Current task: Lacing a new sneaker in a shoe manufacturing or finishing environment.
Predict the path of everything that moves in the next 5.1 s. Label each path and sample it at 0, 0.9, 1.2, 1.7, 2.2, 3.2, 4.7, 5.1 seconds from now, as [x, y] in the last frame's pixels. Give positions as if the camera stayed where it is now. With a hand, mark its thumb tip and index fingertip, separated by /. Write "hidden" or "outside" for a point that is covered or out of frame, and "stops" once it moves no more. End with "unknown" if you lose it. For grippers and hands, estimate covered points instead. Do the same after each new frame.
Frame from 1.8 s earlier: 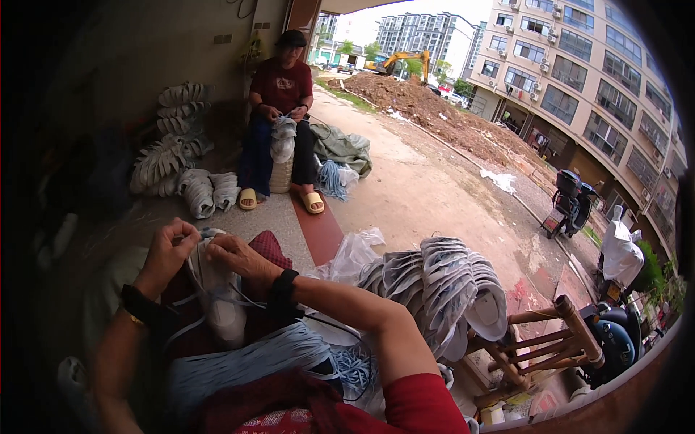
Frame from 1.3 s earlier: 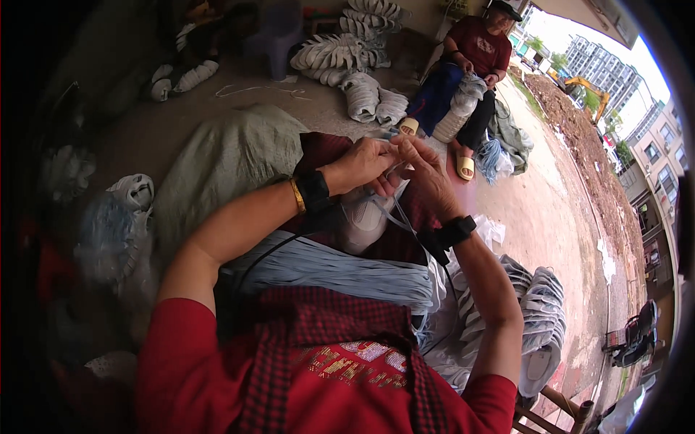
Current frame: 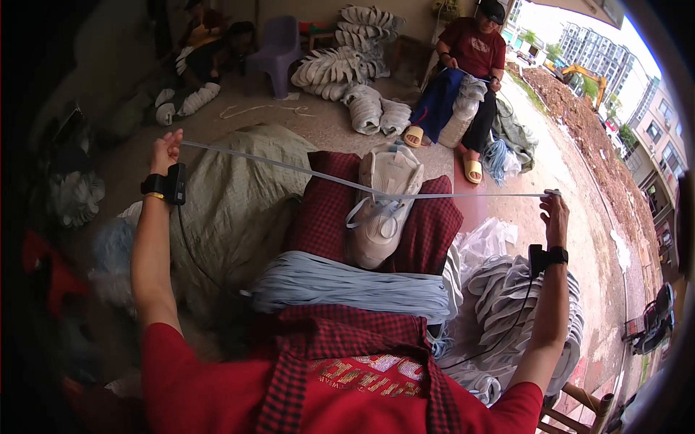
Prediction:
left hand: [163, 135]/[170, 131] [369, 203]/[369, 202] [375, 193]/[372, 186] [358, 191]/[356, 185] [358, 186]/[356, 181] [359, 186]/[351, 189] [381, 200]/[376, 196] [384, 207]/[384, 200]
right hand: [556, 191]/[544, 190] [421, 201]/[424, 202] [455, 182]/[455, 180] [430, 228]/[422, 213] [424, 218]/[422, 216] [432, 200]/[434, 193] [426, 199]/[425, 193] [406, 212]/[409, 203]

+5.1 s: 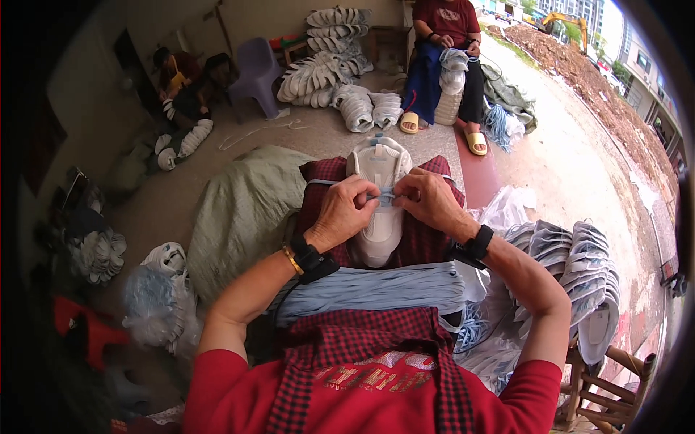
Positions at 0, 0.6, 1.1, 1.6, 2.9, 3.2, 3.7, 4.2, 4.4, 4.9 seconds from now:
left hand: [376, 204]/[375, 197] [377, 207]/[374, 205] [377, 206]/[372, 205] [375, 203]/[370, 203] [382, 202]/[371, 203] [371, 200]/[362, 194] [343, 186]/[343, 166] [335, 189]/[336, 174] [346, 192]/[347, 180] [324, 183]/[328, 176]
right hand: [401, 204]/[401, 194] [395, 203]/[392, 193] [395, 200]/[392, 194] [395, 195]/[394, 189] [346, 177]/[351, 169] [344, 174]/[351, 169] [418, 192]/[421, 176] [437, 189]/[445, 195] [458, 182]/[466, 188] [425, 195]/[419, 186]

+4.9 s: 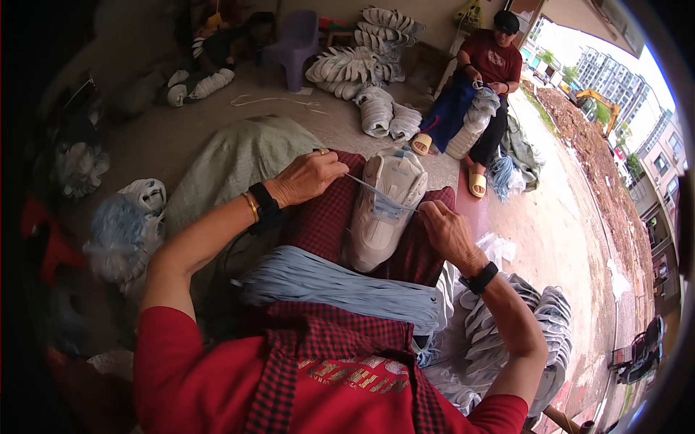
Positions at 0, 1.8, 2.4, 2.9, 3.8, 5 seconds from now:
light blue shoelace: [388, 204] [387, 213] [377, 211] [370, 210] [376, 208] [386, 211]
left hand: [337, 174]/[344, 170] [370, 192]/[375, 187] [360, 191]/[364, 186] [350, 191]/[367, 176] [359, 188]/[356, 188] [413, 243]/[413, 240]
right hand: [428, 220]/[425, 209] [416, 209]/[417, 209] [406, 207]/[410, 206] [399, 203]/[401, 194] [403, 215]/[397, 205] [423, 137]/[409, 153]

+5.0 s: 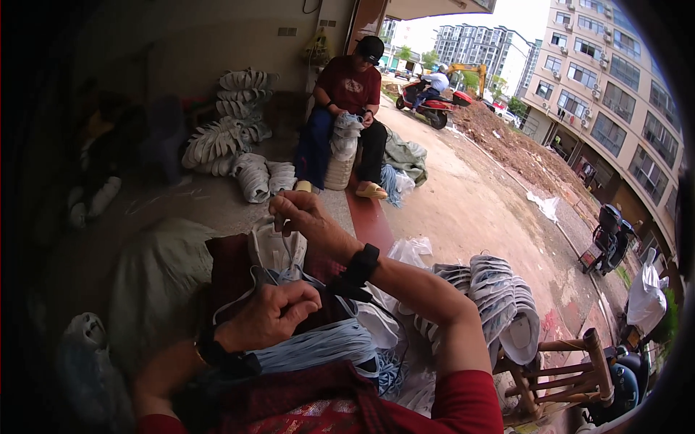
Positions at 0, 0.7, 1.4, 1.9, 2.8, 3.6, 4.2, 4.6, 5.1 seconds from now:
light blue shoelace: [271, 278] [277, 277] [277, 268] [288, 270] [276, 267] [275, 263] [279, 267] stops
left hand: [306, 295]/[305, 292] [287, 207]/[301, 215] [136, 228]/[140, 227] [280, 283]/[273, 268] [256, 274]/[255, 280] [263, 269]/[255, 253] [255, 258]/[245, 257] [256, 254]/[249, 252] [259, 252]/[253, 254]
right hand: [276, 201]/[272, 219] [295, 237]/[294, 241] [420, 192]/[410, 197] [306, 248]/[310, 247] [310, 241]/[318, 256] [362, 223]/[358, 235] [335, 266]/[326, 262] [324, 276]/[315, 267] [319, 306]/[313, 296]

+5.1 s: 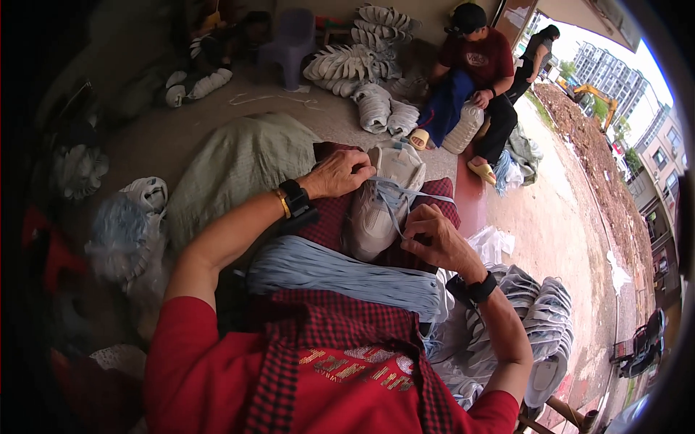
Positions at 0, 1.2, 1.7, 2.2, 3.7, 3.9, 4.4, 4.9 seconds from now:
light blue shoelace: [390, 193] [404, 195] [391, 191] [387, 192] [392, 191] [394, 190] [390, 198] [387, 197]
left hand: [373, 170]/[364, 170] [391, 199]/[395, 191] [337, 144]/[327, 148] [320, 153]/[320, 142] [114, 99]/[116, 92] [118, 102]/[118, 90] [362, 161]/[370, 159] [366, 179]/[369, 175]
right hand: [409, 246]/[409, 234] [436, 186]/[436, 173] [427, 201]/[427, 186] [420, 200]/[423, 189] [629, 252]/[631, 243] [626, 259]/[630, 250] [424, 191]/[429, 193] [416, 192]/[424, 194]

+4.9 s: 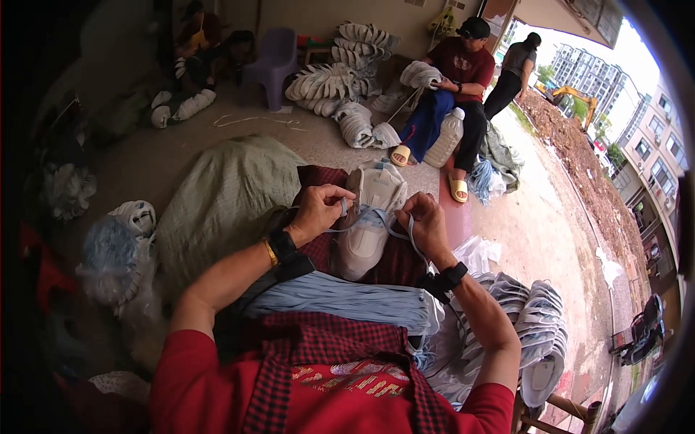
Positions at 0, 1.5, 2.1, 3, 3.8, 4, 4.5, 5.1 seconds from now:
light blue shoelace: [371, 217] [369, 218] [362, 222] [401, 230] [375, 216] [373, 215] [366, 218] [369, 221]
left hand: [350, 201]/[353, 196] [346, 196]/[357, 200] [347, 203]/[348, 196] [414, 205]/[416, 208] [324, 155]/[332, 153] [330, 154]/[342, 157] [318, 195]/[325, 194] [321, 213]/[328, 212]
right hand: [400, 211]/[408, 212] [393, 216]/[388, 211] [373, 210]/[382, 201] [409, 155]/[405, 161] [441, 176]/[436, 179] [405, 192]/[402, 191] [392, 204]/[395, 203] [384, 202]/[391, 201]

